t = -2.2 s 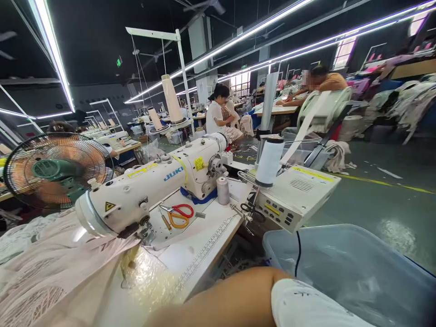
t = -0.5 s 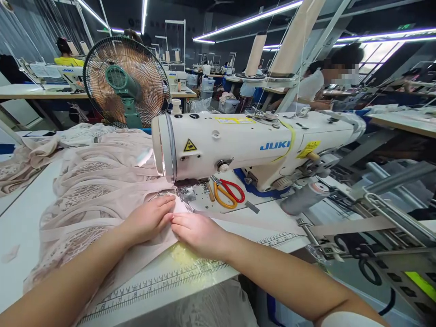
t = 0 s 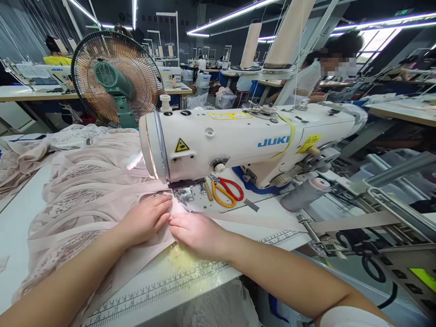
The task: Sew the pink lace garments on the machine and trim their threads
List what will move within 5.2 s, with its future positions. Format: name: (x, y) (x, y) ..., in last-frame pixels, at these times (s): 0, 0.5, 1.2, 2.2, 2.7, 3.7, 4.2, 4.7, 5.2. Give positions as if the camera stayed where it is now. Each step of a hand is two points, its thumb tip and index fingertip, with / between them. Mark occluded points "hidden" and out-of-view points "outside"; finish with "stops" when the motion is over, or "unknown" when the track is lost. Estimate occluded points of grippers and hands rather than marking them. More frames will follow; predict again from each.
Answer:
pink lace garment: (78, 245) (82, 239) (86, 246) (82, 233) (77, 207) (58, 226) (58, 226) (58, 226) hidden
pink lace garment: hidden hidden hidden (204, 317) outside outside (67, 288) (59, 224) (65, 227)
left hand: (168, 213)/(173, 205) (169, 209)/(172, 200) (164, 227)/(178, 220) (103, 278)/(103, 249) (103, 237)/(106, 219) outside/(157, 305) unknown
right hand: (177, 236)/(172, 234) (176, 233)/(171, 228) (182, 236)/(182, 226) (182, 236)/(184, 231) (219, 321)/(205, 290) outside (176, 238)/(171, 236) (168, 215)/(168, 217) (188, 237)/(189, 238)

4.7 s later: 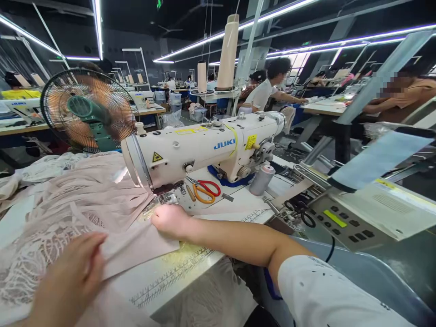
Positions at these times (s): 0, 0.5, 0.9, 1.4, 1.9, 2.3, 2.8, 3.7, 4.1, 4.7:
pink lace garment: (51, 250) (57, 252) (56, 251) (58, 247) (59, 243) (67, 239) (72, 231) (71, 234) (69, 232) (51, 242)
left hand: (119, 246)/(129, 228) (161, 229)/(159, 216) (164, 222)/(162, 215) (165, 220)/(162, 211) (162, 220)/(161, 213) (161, 240)/(169, 230) (160, 232)/(166, 225) (147, 225)/(163, 220) (145, 222)/(160, 218) (123, 232)/(136, 221)
right hand: (158, 222)/(158, 225) (179, 236)/(180, 238) (179, 237)/(178, 240) (180, 236)/(177, 239) (179, 234)/(176, 236) (177, 238)/(170, 236) (178, 238)/(174, 239) (179, 237)/(173, 240) (178, 237)/(173, 241) outside

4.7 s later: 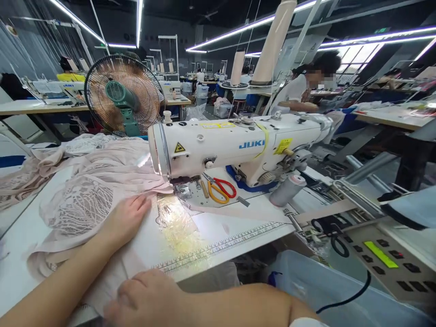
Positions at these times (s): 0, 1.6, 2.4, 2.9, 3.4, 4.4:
pink lace garment: (83, 207) (99, 193) stops
pink lace garment: hidden (91, 245) (83, 237) (86, 238) (88, 237) (88, 231)
left hand: (139, 212)/(151, 204) (92, 199)/(89, 208) (166, 201)/(169, 204) (167, 215)/(174, 211) (166, 216)/(175, 207) (169, 210)/(175, 202)
right hand: outside/(117, 301) (155, 235)/(151, 226) (166, 237)/(162, 232) (177, 240)/(172, 237) (181, 225)/(182, 218) (184, 223)/(185, 224)

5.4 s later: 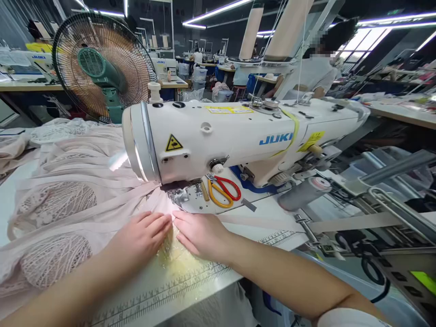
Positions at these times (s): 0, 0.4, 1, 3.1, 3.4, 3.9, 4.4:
pink lace garment: (57, 258) (57, 246) (69, 247) (62, 186) stops
pink lace garment: hidden hidden hidden (37, 271) (10, 280) (21, 275) (30, 271)
left hand: (163, 232)/(173, 225) (153, 218)/(167, 211) (98, 286)/(104, 261) outside (55, 254)/(75, 237) (162, 238)/(166, 218) (167, 217)/(167, 207)
right hand: (177, 235)/(173, 223) (177, 236)/(173, 223) outside (173, 230)/(170, 231) (169, 218)/(168, 224) (183, 268)/(172, 249) (178, 269)/(171, 245)

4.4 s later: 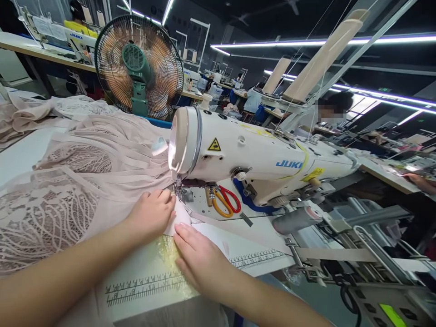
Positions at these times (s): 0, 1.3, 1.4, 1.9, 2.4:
pink lace garment: (41, 227) (72, 203) (76, 200) (80, 199) (74, 198)
left hand: (172, 211)/(172, 201) (156, 223)/(170, 216) (156, 221)/(170, 215) (156, 212)/(169, 209) (158, 212)/(168, 209)
right hand: (177, 261)/(172, 237) (175, 249)/(177, 248) (175, 248)/(176, 248) stops

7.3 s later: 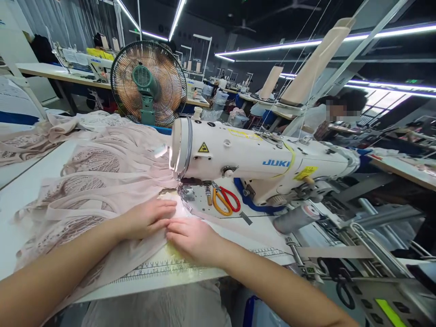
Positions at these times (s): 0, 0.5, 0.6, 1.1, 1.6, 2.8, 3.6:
pink lace garment: (75, 238) (71, 242) (72, 235) (83, 224) (88, 220) (98, 213) (97, 206)
left hand: (167, 222)/(177, 214) (169, 232)/(176, 209) (171, 231)/(178, 207) (176, 221)/(179, 204) (173, 224)/(179, 203) (174, 222)/(180, 217) (169, 201)/(177, 200)
right hand: (171, 242)/(168, 241) (180, 244)/(174, 241) (181, 243)/(175, 239) (184, 237)/(179, 230) (185, 236)/(182, 232) (186, 230)/(181, 224) (185, 232)/(180, 223)

